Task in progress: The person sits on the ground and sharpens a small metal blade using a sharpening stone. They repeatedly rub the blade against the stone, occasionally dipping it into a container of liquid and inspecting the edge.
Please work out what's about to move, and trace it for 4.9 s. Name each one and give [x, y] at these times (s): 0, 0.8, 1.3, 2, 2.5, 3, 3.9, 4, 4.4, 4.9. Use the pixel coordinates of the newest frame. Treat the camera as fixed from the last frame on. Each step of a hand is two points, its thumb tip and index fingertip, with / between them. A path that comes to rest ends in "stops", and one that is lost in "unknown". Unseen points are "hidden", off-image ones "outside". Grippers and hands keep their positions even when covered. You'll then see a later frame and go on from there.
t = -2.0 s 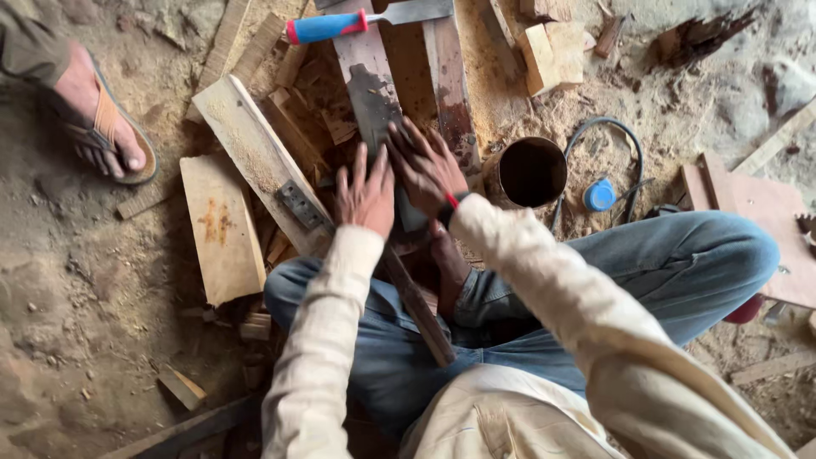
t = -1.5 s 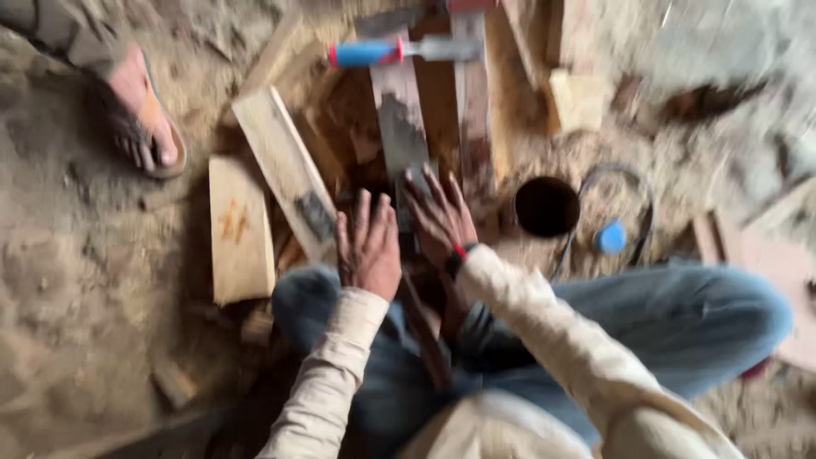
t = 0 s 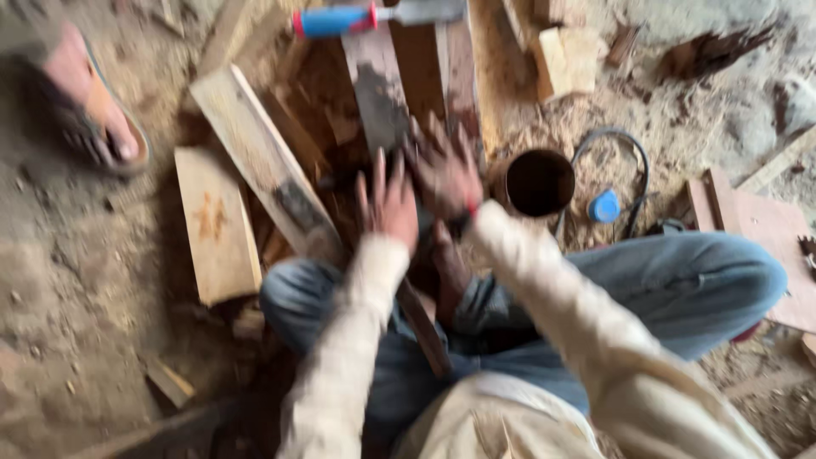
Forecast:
left hand: [407, 199]/[408, 180] [406, 246]/[406, 221] [406, 238]/[405, 218] [413, 262]/[413, 238] [410, 252]/[411, 233] [412, 255]/[413, 247] [409, 241]/[408, 226] [405, 223]/[404, 211] [405, 226]/[407, 225] [409, 233]/[411, 224]
right hand: [417, 190]/[403, 145] [421, 237]/[404, 195] [417, 225]/[401, 180] [418, 239]/[405, 196] [419, 234]/[405, 196] [417, 230]/[402, 193] [418, 226]/[400, 184] [415, 210]/[397, 168] [415, 213]/[396, 171] [424, 212]/[404, 170]

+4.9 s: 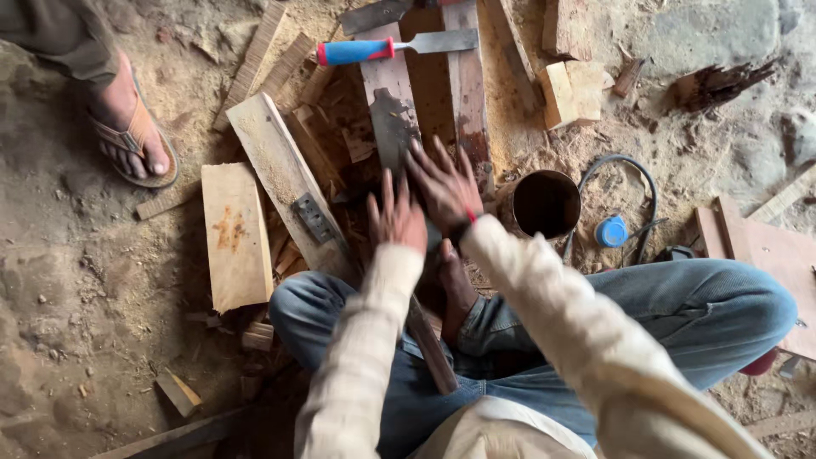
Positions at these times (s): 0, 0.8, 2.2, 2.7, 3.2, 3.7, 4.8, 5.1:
left hand: [414, 235]/[415, 227] [409, 224]/[408, 213] [415, 242]/[415, 220] [420, 255]/[419, 237] [421, 266]/[421, 242] [421, 265]/[422, 247] [416, 235]/[418, 211] [416, 247]/[417, 240]
right hand: [429, 216]/[410, 174] [415, 201]/[402, 163] [427, 228]/[410, 189] [435, 242]/[414, 203] [426, 252]/[408, 213] [427, 245]/[413, 198] [431, 226]/[418, 182] [429, 231]/[415, 193]

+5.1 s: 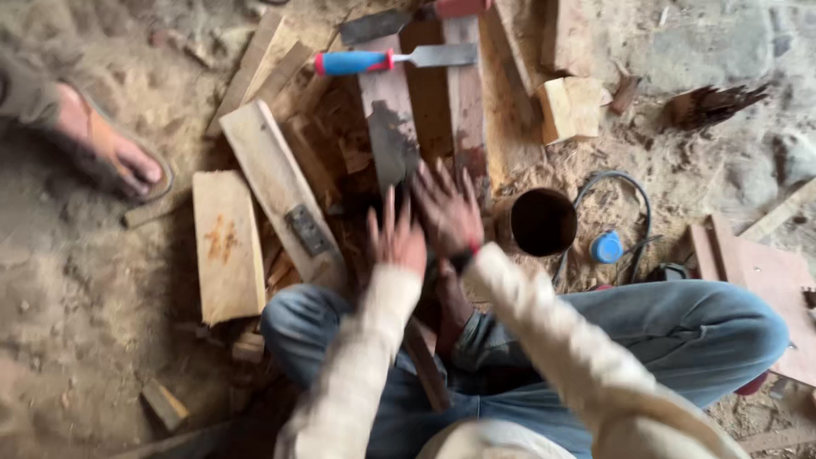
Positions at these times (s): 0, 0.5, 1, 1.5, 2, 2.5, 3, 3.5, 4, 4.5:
small slotted silver metal blade: hidden hidden hidden [400, 182] [406, 176] [417, 217] [414, 234] [411, 231] [407, 207] [414, 185]
left hand: [414, 246]/[415, 239] [411, 243]/[412, 234] [417, 242]/[418, 225] [393, 216]/[405, 189] [406, 178]/[395, 175] [414, 242]/[417, 234] [413, 225]/[413, 237] [412, 212]/[405, 226] [405, 185]/[403, 199] [416, 189]/[406, 198]
right hand: [428, 230]/[417, 191] [424, 225]/[412, 182] [428, 233]/[413, 186] [429, 198]/[410, 165] [411, 208]/[435, 156] [441, 236]/[433, 222] [429, 253]/[427, 203] [427, 263]/[423, 219] [435, 253]/[430, 227] [418, 266]/[420, 219]

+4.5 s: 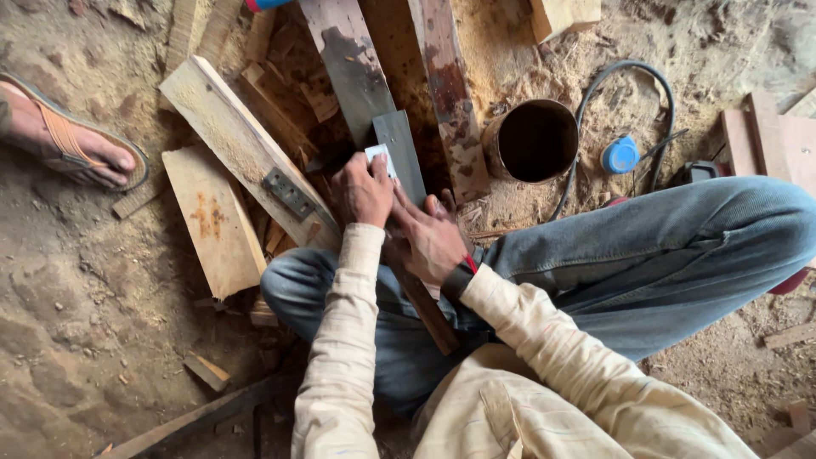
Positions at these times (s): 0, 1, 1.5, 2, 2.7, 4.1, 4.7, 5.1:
small slotted silver metal blade: [383, 170] [394, 209] [398, 210] [391, 188] [350, 103] [383, 256] [383, 254] [399, 238]
left hand: [387, 172]/[379, 183] [391, 184]/[386, 181] [394, 185]/[387, 186] [392, 177]/[387, 182] [352, 95]/[348, 104] [367, 249]/[371, 249] [372, 242]/[376, 251] [357, 235]/[358, 220]
right hand: [400, 259]/[393, 209] [383, 275]/[393, 206] [391, 279]/[398, 216] [385, 270]/[392, 213] [365, 198]/[374, 139] [396, 259]/[385, 220] [409, 275]/[401, 242] [422, 250]/[414, 238]

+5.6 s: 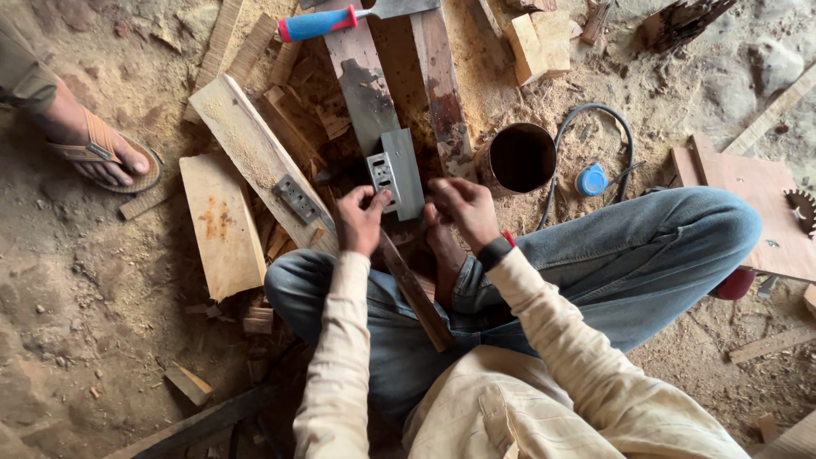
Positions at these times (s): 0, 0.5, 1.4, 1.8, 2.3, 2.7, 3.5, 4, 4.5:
left hand: [391, 192]/[384, 195] [386, 197]/[376, 173] [391, 194]/[393, 177] [393, 202]/[395, 183] [393, 194]/[394, 175] [397, 208]/[397, 190] [403, 224]/[410, 202] [404, 209]/[403, 189] [398, 199]/[398, 178]
right hand: [438, 184]/[431, 181] [412, 187]/[396, 167] [419, 200]/[403, 166] [413, 186]/[397, 160] [409, 180]/[393, 150] [412, 199]/[400, 172] [420, 215]/[405, 184] [417, 198]/[404, 169] [410, 194]/[401, 169]

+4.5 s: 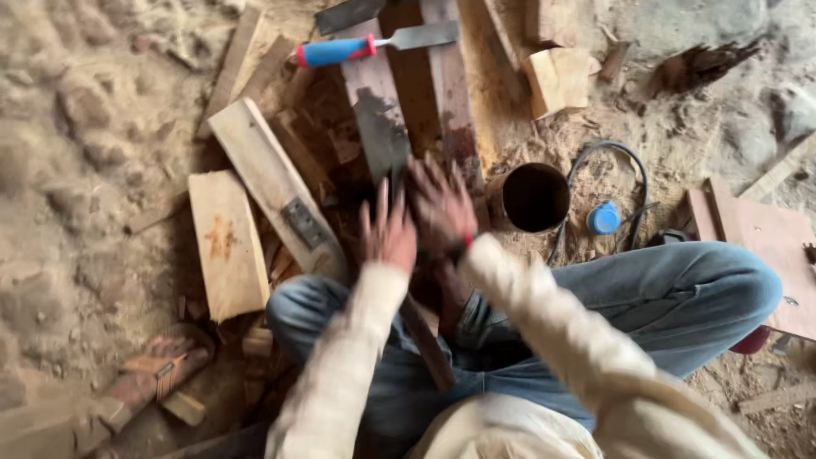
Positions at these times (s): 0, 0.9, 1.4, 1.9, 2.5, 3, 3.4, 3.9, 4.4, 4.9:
small slotted silver metal blade: hidden [402, 186] [400, 219] [408, 238] [402, 240] [399, 237] [400, 211] [414, 227] [412, 208] [408, 183]
left hand: [408, 235]/[408, 214] [401, 197]/[393, 155] [408, 237]/[400, 242] [386, 242]/[383, 231] [402, 227]/[395, 237] [395, 220]/[390, 231] [403, 203]/[393, 215] [413, 206]/[405, 212] [411, 197]/[403, 202] [409, 192]/[402, 196]
right hand: [419, 230]/[411, 204] [413, 219]/[419, 173] [431, 223]/[413, 211] [423, 248]/[419, 208] [419, 264]/[414, 221] [424, 269]/[420, 241] [413, 279]/[413, 238] [414, 281]/[408, 242] [406, 282]/[400, 235] [401, 275]/[402, 226]

